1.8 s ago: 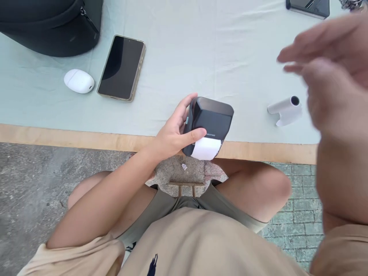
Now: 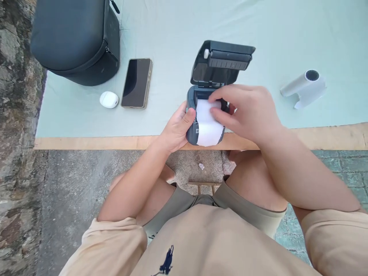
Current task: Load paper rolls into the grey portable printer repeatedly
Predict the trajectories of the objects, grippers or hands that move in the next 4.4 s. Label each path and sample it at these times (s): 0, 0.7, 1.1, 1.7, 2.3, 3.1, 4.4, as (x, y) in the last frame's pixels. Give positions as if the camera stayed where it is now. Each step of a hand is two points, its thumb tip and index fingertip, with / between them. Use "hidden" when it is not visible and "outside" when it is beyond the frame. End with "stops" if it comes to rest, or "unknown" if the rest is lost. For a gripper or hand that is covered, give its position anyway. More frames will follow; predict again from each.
grey portable printer: (207, 111) (203, 110) (203, 108) (203, 107) (200, 104) (200, 101) (205, 108)
thick white paper roll with small core: (209, 117) (281, 77) (262, 86) (249, 91) (249, 91) (249, 91) hidden
thin white paper roll with wide black core: (301, 85) (301, 85) (301, 85) (301, 85) (301, 85) hidden (213, 93)
left hand: (199, 102)/(206, 101) (190, 96)/(200, 98) (189, 96)/(200, 97) (186, 92)/(201, 98) (180, 90)/(205, 94) (186, 94)/(201, 94) (198, 99)/(202, 98)
right hand: (218, 107)/(212, 104) (278, 74)/(255, 73) (244, 99)/(249, 87) (240, 116)/(232, 121) (213, 105)/(203, 74) unknown

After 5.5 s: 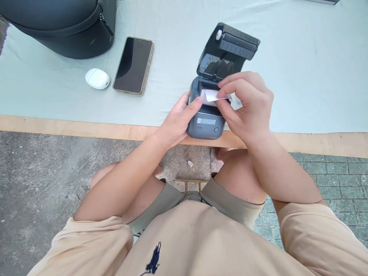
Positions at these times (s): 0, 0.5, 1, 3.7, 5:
thin white paper roll with wide black core: (213, 97) (208, 107) (212, 114) hidden (217, 109)
left hand: (207, 93)/(206, 94) (210, 105)/(202, 94) (214, 116)/(205, 94) (196, 89)/(203, 89) (212, 100)/(210, 94)
right hand: (220, 98)/(217, 103) (215, 113)/(216, 108) unknown

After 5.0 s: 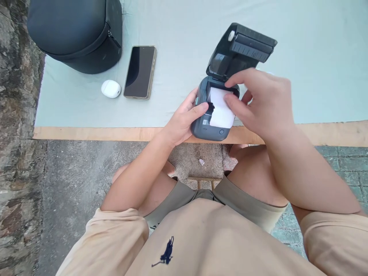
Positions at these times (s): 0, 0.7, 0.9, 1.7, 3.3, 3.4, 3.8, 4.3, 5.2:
thick white paper roll with small core: (260, 82) (260, 82) (260, 82) (260, 82) (273, 66) (272, 66) (227, 94) (219, 101) (221, 95)
thin white paper roll with wide black core: (221, 103) (245, 103) (342, 53) (301, 78) stops
left hand: (212, 95)/(213, 89) (205, 96)/(203, 82) (203, 91)/(206, 84) (203, 92)/(206, 84) (203, 90)/(206, 83) (204, 91)/(204, 83) (209, 91)/(205, 84) (203, 88)/(206, 82) (209, 93)/(206, 83)
right hand: (227, 96)/(226, 90) (245, 109)/(246, 83) (335, 49)/(322, 39) (278, 95)/(311, 50) (255, 80)/(267, 42) (259, 77)/(271, 41) (228, 101)/(220, 82) (218, 105)/(216, 99) (230, 96)/(223, 95)

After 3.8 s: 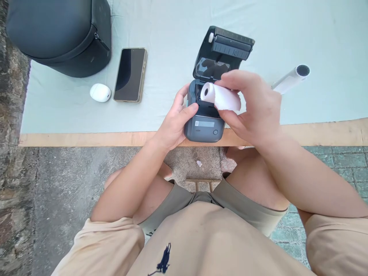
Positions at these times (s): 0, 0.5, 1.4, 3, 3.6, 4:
thick white paper roll with small core: (219, 97) (210, 105) (213, 97) hidden hidden hidden
left hand: (200, 95)/(197, 86) (193, 92)/(197, 84) (200, 96)/(198, 85) (211, 122)/(196, 82) (205, 105)/(205, 92) (190, 90)/(202, 90)
right hand: (220, 104)/(211, 85) (210, 109)/(206, 103) (222, 99)/(215, 97) (217, 115)/(214, 112) (213, 125)/(213, 84) (224, 110)/(220, 74)

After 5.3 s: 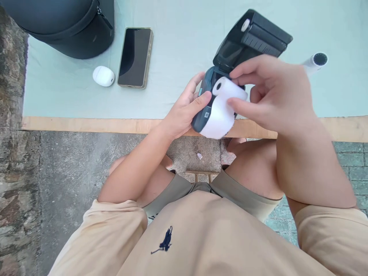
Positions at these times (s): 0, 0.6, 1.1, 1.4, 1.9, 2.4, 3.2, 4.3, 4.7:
grey portable printer: (216, 98) (214, 90) (214, 90) (216, 87) (218, 92) (212, 91) (218, 96) (216, 96) (215, 95)
thick white paper roll with small core: (225, 97) (276, 68) (258, 74) stops
thin white paper roll with wide black core: (315, 63) (315, 63) (315, 63) (305, 66) hidden (219, 85) (220, 106) hidden hidden
left hand: (208, 86)/(212, 75) (197, 76)/(209, 76) (202, 74)/(207, 73) (204, 74)/(210, 73) (208, 80)/(209, 72) (208, 82)/(207, 73) (217, 111)/(210, 71) (191, 74)/(213, 66) (194, 70)/(210, 65)
right hand: (224, 106)/(225, 80) (253, 77)/(267, 63) (282, 74)/(318, 34) (277, 73)/(298, 50) (293, 68)/(327, 15) (231, 89)/(225, 94) (252, 81)/(263, 36) unknown

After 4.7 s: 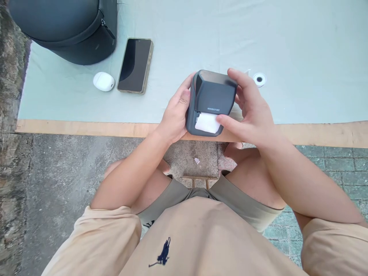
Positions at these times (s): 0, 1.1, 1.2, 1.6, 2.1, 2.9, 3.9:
grey portable printer: (211, 102) (210, 99) (210, 97) (213, 94) (207, 84) (212, 89) (210, 89)
thick white paper roll with small core: (256, 81) (256, 81) (256, 81) (256, 81) (256, 81) (256, 75) (218, 92)
thin white paper roll with wide black core: hidden (270, 70) (328, 55) (304, 72) (287, 74) stops
left hand: (191, 78)/(206, 74) (199, 88)/(202, 80) (198, 86)/(201, 80) (201, 83)/(207, 79) (180, 62)/(210, 76) (203, 86)/(210, 84) (207, 78)/(208, 84)
right hand: (216, 120)/(223, 74) (267, 86)/(277, 51) (339, 53)/(304, 37) (271, 84)/(293, 69) (287, 84)/(315, 50) (251, 84)/(261, 66) (222, 103)/(210, 83)

